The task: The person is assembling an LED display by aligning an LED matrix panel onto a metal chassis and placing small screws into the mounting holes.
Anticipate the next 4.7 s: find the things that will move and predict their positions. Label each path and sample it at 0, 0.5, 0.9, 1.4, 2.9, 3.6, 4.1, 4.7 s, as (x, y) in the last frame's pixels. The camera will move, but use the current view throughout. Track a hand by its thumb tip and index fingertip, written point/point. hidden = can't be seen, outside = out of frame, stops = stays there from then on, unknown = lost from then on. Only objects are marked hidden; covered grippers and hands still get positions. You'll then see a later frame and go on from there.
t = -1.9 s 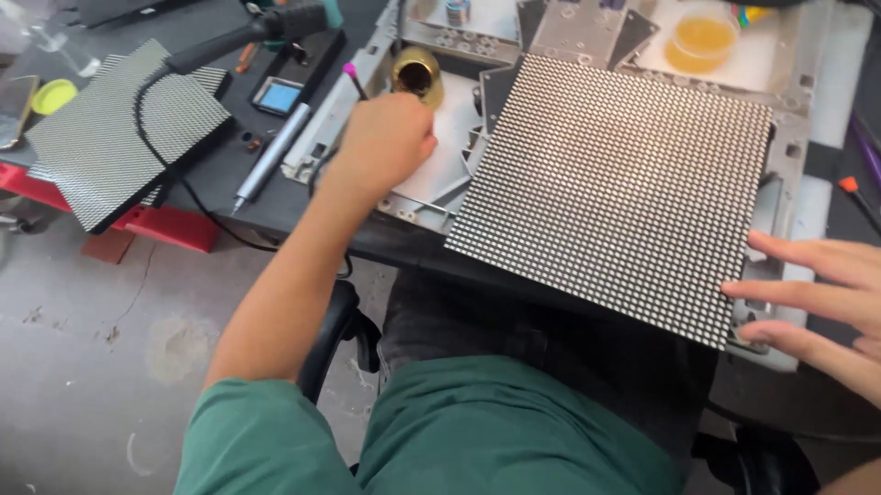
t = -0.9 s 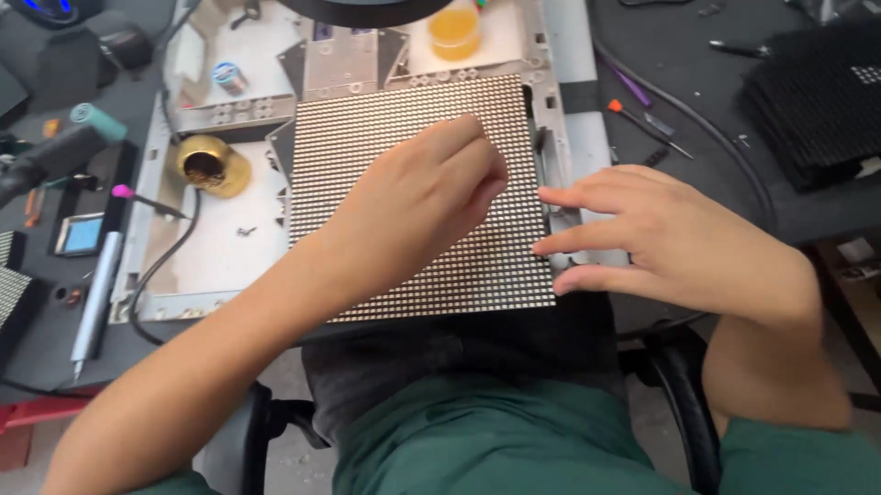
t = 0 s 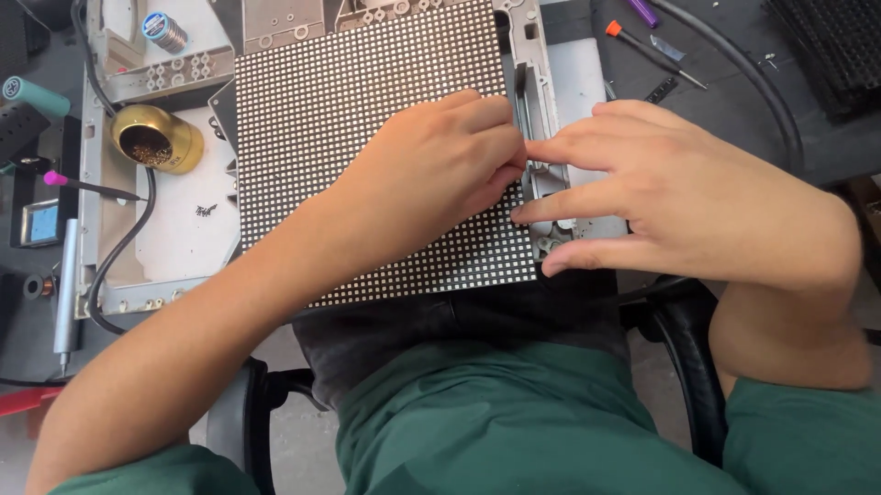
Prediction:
left hand: (521, 169)/(506, 166) (513, 161)/(494, 177) (516, 167)/(503, 165) (518, 167)/(496, 172) (158, 187)/(173, 180) (176, 197)/(176, 214) (170, 204)/(169, 214) (169, 213)/(168, 204)
right hand: (551, 269)/(526, 223) (551, 269)/(525, 219) (554, 279)/(531, 221) (556, 280)/(528, 219) (547, 261)/(508, 210) (540, 267)/(499, 214) (564, 238)/(514, 192) (567, 233)/(519, 189)

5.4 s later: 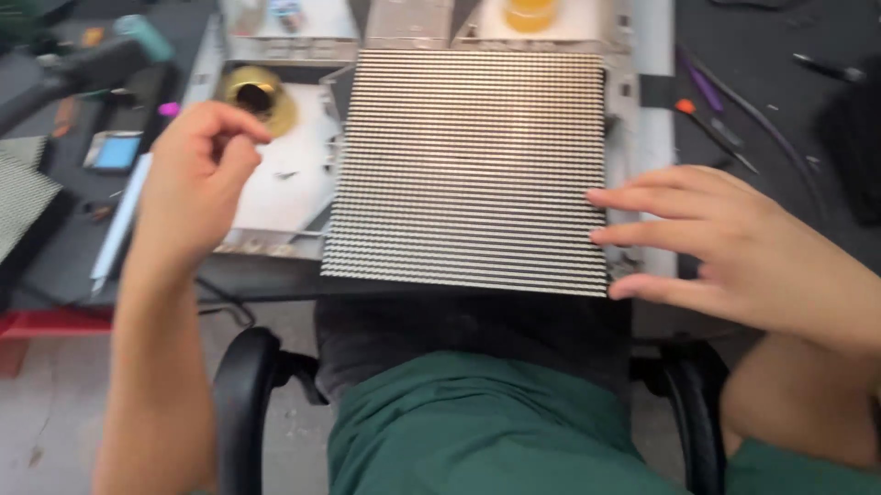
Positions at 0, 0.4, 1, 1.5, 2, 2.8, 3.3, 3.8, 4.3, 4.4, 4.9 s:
left hand: (243, 144)/(265, 137) (380, 166)/(394, 176) (597, 242)/(638, 225) (607, 245)/(632, 244) (620, 243)/(622, 253) (261, 160)/(267, 157) (269, 147)/(255, 167) (381, 181)/(381, 178) (626, 266)/(601, 274) (624, 265)/(601, 277) (620, 265)/(598, 282)
right hand: (624, 299)/(600, 244) (635, 287)/(614, 167) (646, 271)/(624, 176) (643, 273)/(623, 185) (642, 259)/(616, 183) (625, 247)/(604, 152) (657, 241)/(638, 148) (632, 280)/(609, 247) (636, 272)/(618, 252) (636, 272)/(621, 252) (639, 270)/(625, 249)

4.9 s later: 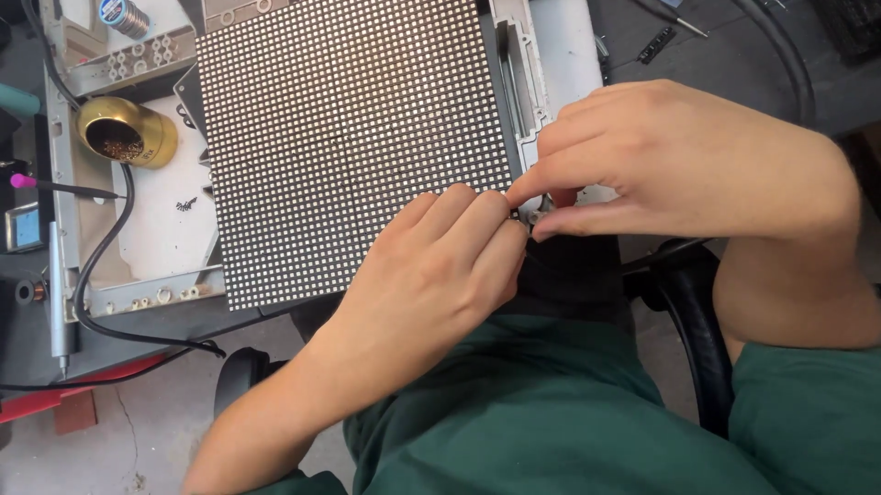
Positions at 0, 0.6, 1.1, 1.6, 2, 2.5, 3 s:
silver electric screwdriver: (58, 293) (58, 293) (58, 293) (56, 289) (55, 286) (53, 282) (43, 283)
left hand: (510, 233)/(490, 259) (508, 241)/(496, 264) (309, 234)/(316, 235) outside outside (34, 308)/(35, 310) (54, 302)/(29, 320)
right hand: (538, 229)/(523, 205) (541, 231)/(524, 203) (526, 229)/(512, 207) outside/(566, 455) (365, 440)/(408, 429) (421, 341)/(450, 359) (437, 321)/(463, 338)

